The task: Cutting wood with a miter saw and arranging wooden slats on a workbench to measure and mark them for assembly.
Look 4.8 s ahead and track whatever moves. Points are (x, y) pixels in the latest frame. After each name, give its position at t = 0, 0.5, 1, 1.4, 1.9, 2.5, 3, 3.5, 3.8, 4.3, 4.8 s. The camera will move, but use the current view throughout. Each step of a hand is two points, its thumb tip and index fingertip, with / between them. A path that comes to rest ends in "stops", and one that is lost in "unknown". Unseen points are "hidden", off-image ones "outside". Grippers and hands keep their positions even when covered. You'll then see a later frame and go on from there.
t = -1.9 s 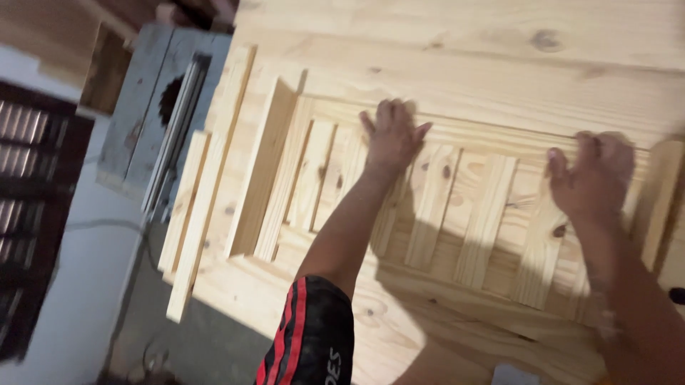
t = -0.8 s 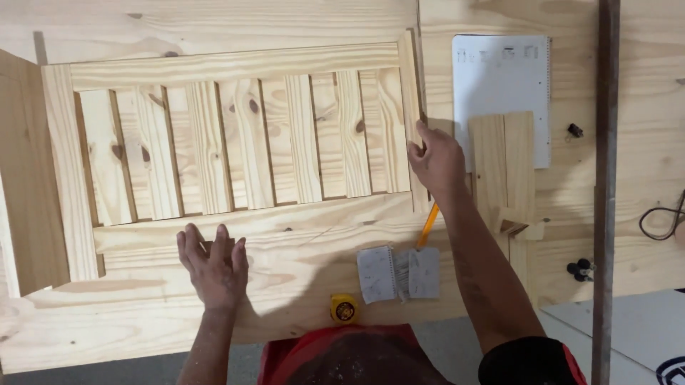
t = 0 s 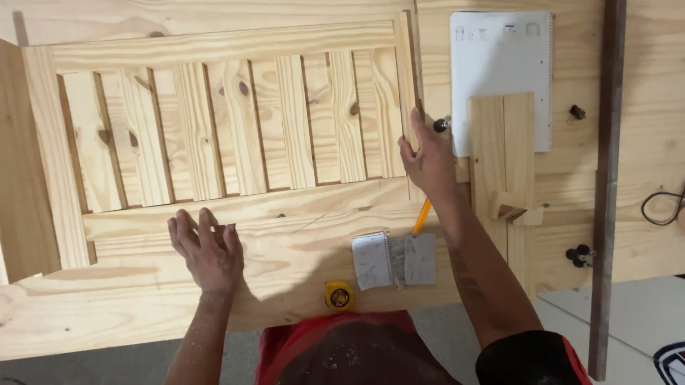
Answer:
small black caster wheel: (441, 125) (441, 125) (441, 125) (441, 125) (441, 125) (444, 123) (445, 209) (431, 206) (430, 203) (430, 195) (422, 190)
left hand: (232, 225)/(206, 210) (233, 223)/(205, 211) (234, 224)/(205, 210) (237, 226)/(210, 210) (234, 224)/(211, 209) (234, 227)/(211, 213) (232, 233)/(209, 221) (235, 232)/(211, 221) (236, 236)/(213, 225) (237, 233)/(217, 220) (225, 246)/(209, 238)
right hand: (402, 141)/(415, 110) (404, 139)/(415, 108) (400, 141)/(414, 108) (405, 136)/(416, 108) (404, 135)/(416, 108) (441, 126)/(442, 113) (431, 216)/(440, 204) (422, 217)/(433, 205) (425, 218)/(433, 202) (436, 213)/(444, 201) (470, 345)/(471, 336)

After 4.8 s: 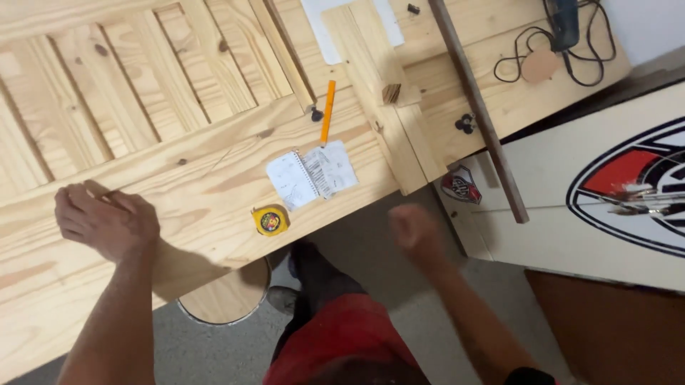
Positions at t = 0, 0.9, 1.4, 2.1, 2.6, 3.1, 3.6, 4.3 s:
small black caster wheel: hidden outside (263, 318) outside outside outside stops
left hand: (111, 202)/(85, 192) (255, 384)/(240, 375) (269, 323)/(258, 312) outside outside outside outside outside
right hand: (395, 220)/(393, 213) (396, 143)/(404, 165) (263, 314)/(255, 312) (168, 258)/(165, 247) (170, 259)/(169, 247) (173, 256)/(172, 247) (166, 259)/(169, 249) (168, 260)/(170, 249)

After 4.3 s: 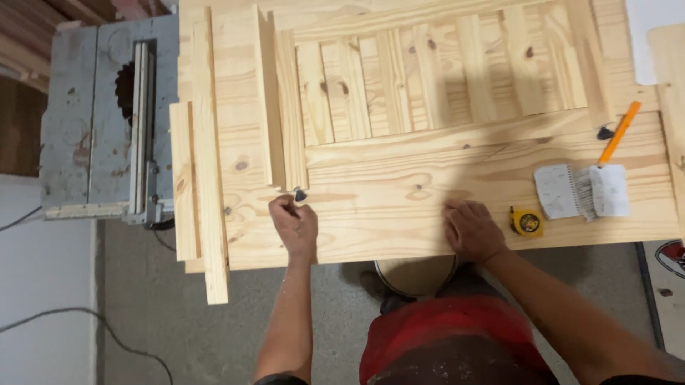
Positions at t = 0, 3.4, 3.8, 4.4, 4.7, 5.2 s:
right hand: (443, 224)/(447, 216) (474, 235)/(472, 233) (463, 228)/(460, 223) (433, 226)/(437, 204) stops

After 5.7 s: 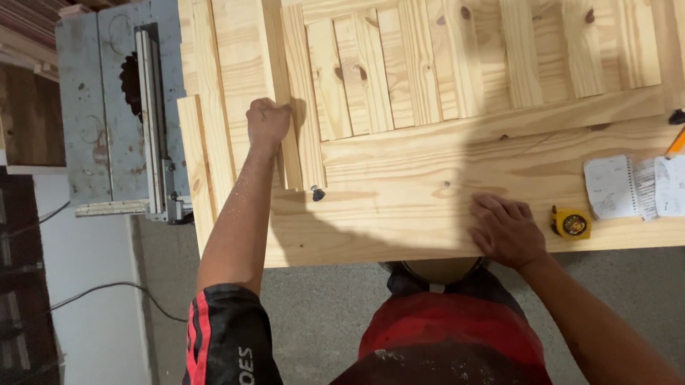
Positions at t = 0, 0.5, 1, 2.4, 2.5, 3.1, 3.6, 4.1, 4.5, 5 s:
short pine board: (278, 86) (278, 89) (276, 89) (281, 101) (281, 101) (281, 101) (281, 101) (281, 101) (276, 92) (277, 90)
left hand: (287, 109)/(281, 114) (284, 112)/(280, 116) (276, 92)/(268, 107) (289, 210)/(280, 205) (290, 210)/(282, 206) (279, 204)/(267, 194) (273, 107)/(248, 88) (253, 137)/(241, 126) (290, 132)/(254, 116) (293, 125)/(268, 112)
right hand: (470, 231)/(475, 208) (470, 233)/(476, 208) (470, 233)/(476, 208) (479, 228)/(479, 207) (480, 229)/(480, 208) (478, 229)/(479, 210) (465, 222)/(473, 214) (343, 233)/(350, 220) (319, 189)/(318, 182) (333, 167)/(332, 161)

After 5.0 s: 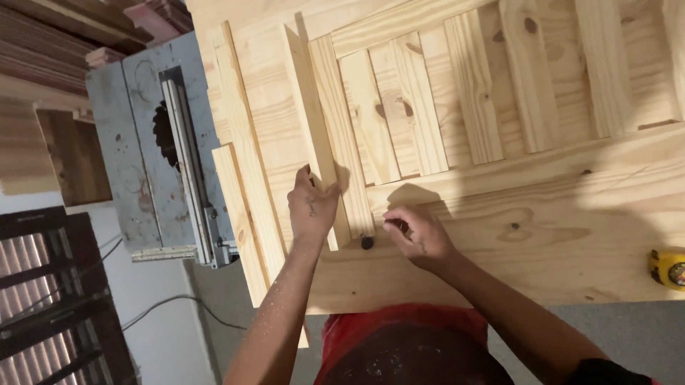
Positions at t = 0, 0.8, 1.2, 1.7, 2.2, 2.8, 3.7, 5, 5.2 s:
short pine board: (315, 137) (318, 143) (314, 142) (315, 143) (314, 141) (311, 139) (220, 202) (315, 331) (320, 352)
left hand: (340, 186)/(309, 170) (334, 162)/(296, 151) (331, 164)/(294, 158) (336, 169)/(298, 164) (330, 173)/(314, 165) (326, 172)/(323, 180) (250, 239)/(254, 232) (291, 381)/(273, 359) outside/(278, 375)
right hand: (386, 226)/(385, 219) (373, 260)/(378, 246) (376, 253)/(379, 247) (373, 250)/(375, 244) (373, 253)/(374, 241) (373, 254)/(373, 241) (374, 249)/(375, 246) (356, 313)/(350, 298) (347, 336)/(353, 341)

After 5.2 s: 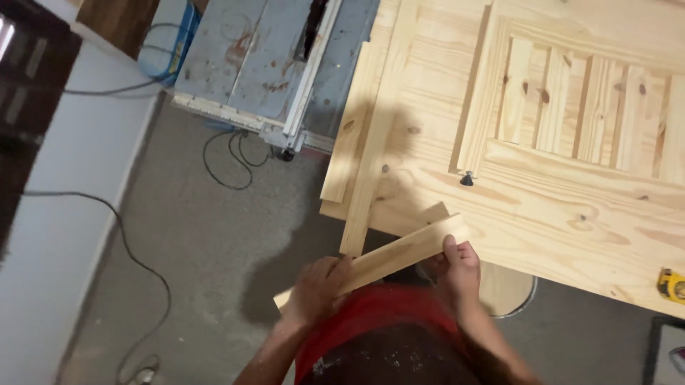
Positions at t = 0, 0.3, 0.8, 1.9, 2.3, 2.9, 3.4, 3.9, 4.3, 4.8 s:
short pine board: (375, 263) (380, 268) (358, 175) (357, 113) (353, 114) (371, 134) (375, 160) (371, 171) (369, 173) (367, 177)
left hand: (356, 288)/(348, 258) (312, 300)/(305, 270) (329, 266)/(315, 232) (324, 196)/(331, 179) (327, 203)/(332, 176) (349, 225)/(344, 217) (348, 260)/(350, 230) (347, 257)/(350, 237) (347, 249)/(350, 234) (349, 250)/(347, 241)
right hand: (450, 235)/(447, 245) (473, 246)/(468, 248) (369, 157)/(383, 162) (370, 35)/(368, 40) (370, 37)/(368, 38) (388, 66)/(389, 69) (398, 86)/(396, 80) (374, 196)/(385, 196) (363, 244)/(369, 241) (360, 253)/(366, 245)

